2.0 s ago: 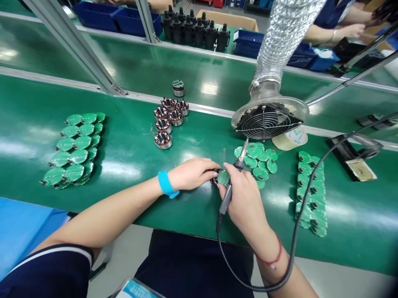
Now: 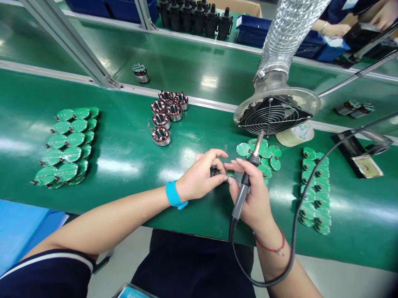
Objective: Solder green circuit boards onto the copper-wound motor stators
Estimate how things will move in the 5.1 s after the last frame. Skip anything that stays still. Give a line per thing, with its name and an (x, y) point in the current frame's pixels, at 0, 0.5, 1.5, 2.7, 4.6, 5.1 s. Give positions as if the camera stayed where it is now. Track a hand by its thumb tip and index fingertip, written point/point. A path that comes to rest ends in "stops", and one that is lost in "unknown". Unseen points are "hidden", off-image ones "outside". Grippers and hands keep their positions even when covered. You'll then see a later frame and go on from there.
soldering iron: (245, 182) (250, 181) (291, 197) (286, 210) (276, 219) (272, 217)
left hand: (224, 176)/(227, 165) (218, 170)/(217, 175) (217, 172)/(215, 176) (216, 172)/(216, 175) (216, 174)/(214, 182) (217, 172)/(214, 182)
right hand: (230, 178)/(235, 159) (237, 174)/(238, 156) (257, 176)/(258, 189) (253, 189)/(263, 174) (254, 204)/(260, 193) unknown

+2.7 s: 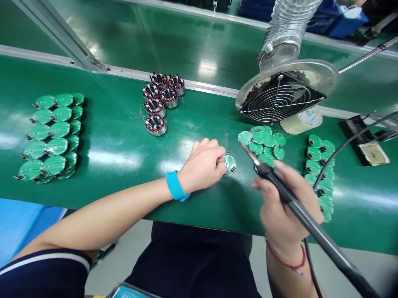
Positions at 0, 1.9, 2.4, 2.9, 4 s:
soldering iron: (292, 201) (281, 210) (276, 208) (272, 206) (241, 173)
right hand: (256, 179)/(267, 163) (257, 195)/(264, 183) unknown

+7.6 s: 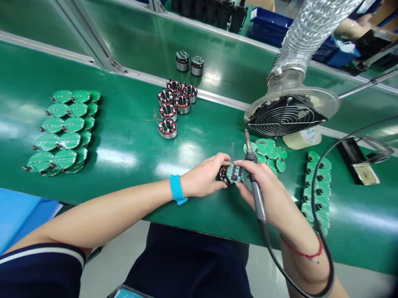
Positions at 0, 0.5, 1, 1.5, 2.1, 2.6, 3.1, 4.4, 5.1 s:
soldering iron: (255, 184) (252, 187) (247, 192) (252, 191) (250, 191) (250, 189) (255, 196) (257, 197) (249, 201)
round green circuit board: (234, 173) (239, 174) (261, 181) (263, 182) (302, 177) (323, 186) (316, 188) (303, 190) (273, 189)
copper-wound motor stator: (226, 175) (233, 177) (256, 184) (257, 185) (292, 179) (313, 187) (308, 189) (292, 191) (268, 192)
left hand: (225, 187)/(231, 165) (223, 185)/(232, 163) (233, 187)/(236, 172) (229, 186)/(237, 177) (230, 182)/(234, 170) (228, 184)/(235, 173) (231, 186)/(236, 174) (236, 193)/(233, 179) (231, 188)/(232, 181)
right hand: (239, 182)/(232, 163) (233, 182)/(236, 164) (234, 189)/(236, 166) (234, 184)/(240, 167) (235, 182)/(243, 168) (237, 177)/(243, 162) (238, 185)/(249, 173) (236, 185)/(252, 171) (226, 197)/(238, 180)

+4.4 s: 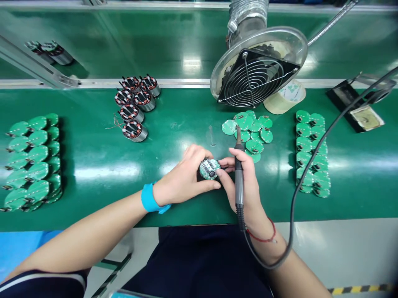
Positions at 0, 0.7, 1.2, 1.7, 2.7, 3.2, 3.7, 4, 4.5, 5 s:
soldering iron: (239, 178) (230, 184) (246, 184) (284, 166) (305, 129) (273, 161) (269, 151) (241, 168) (228, 167) (230, 168)
round green circuit board: hidden (174, 177) (197, 175) (177, 37) (131, 23) stops
copper-wound motor stator: (208, 172) (178, 181) (200, 180) (180, 48) (138, 40) stops
round green circuit board: (254, 156) (254, 156) (254, 156) (254, 156) (254, 156) (254, 156) (251, 155) (221, 165) (213, 161) (212, 161)
copper-wound motor stator: (144, 100) (144, 100) (144, 100) (152, 109) (169, 127) (197, 154) (207, 160) (210, 165) (208, 166) (206, 165)
left hand: (218, 179)/(214, 165) (212, 176)/(213, 167) (215, 192)/(226, 164) (184, 58)/(173, 48) (177, 137)/(177, 109) (201, 161)/(195, 149) (202, 168)/(211, 151) (212, 178)/(211, 151) (204, 168)/(202, 172) (206, 184)/(190, 172)
right hand: (217, 170)/(228, 152) (210, 186)/(213, 166) (224, 185)/(229, 161) (265, 156)/(270, 143) (286, 108)/(283, 104) (252, 159)/(262, 148) (247, 149)/(266, 135) (221, 173)/(227, 150) (214, 171)/(210, 148) (215, 171)/(213, 148)

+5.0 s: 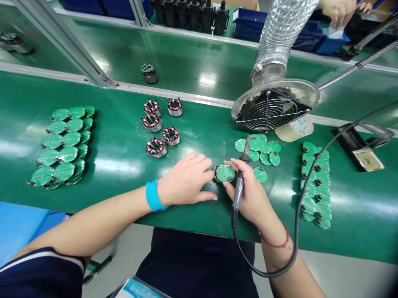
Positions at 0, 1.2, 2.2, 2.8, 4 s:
soldering iron: (240, 182) (238, 181) (288, 197) (286, 199) (242, 183)
copper-wound motor stator: (220, 175) (217, 174) (220, 176) hidden (211, 172)
left hand: (214, 193)/(201, 180) (225, 176)/(224, 180) (215, 169)/(216, 174) (214, 169)/(214, 174) (210, 170)/(209, 173)
right hand: (225, 182)/(227, 162) (224, 179)/(224, 159) (260, 183)/(264, 172) (259, 184)/(258, 181) (226, 178)/(226, 157)

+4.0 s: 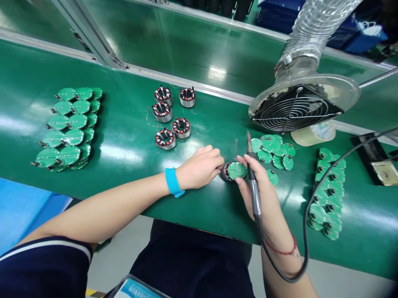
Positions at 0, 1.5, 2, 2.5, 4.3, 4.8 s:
soldering iron: (254, 185) hidden hidden (284, 235) hidden (291, 231)
left hand: (218, 167)/(217, 170) (228, 170)/(227, 178) stops

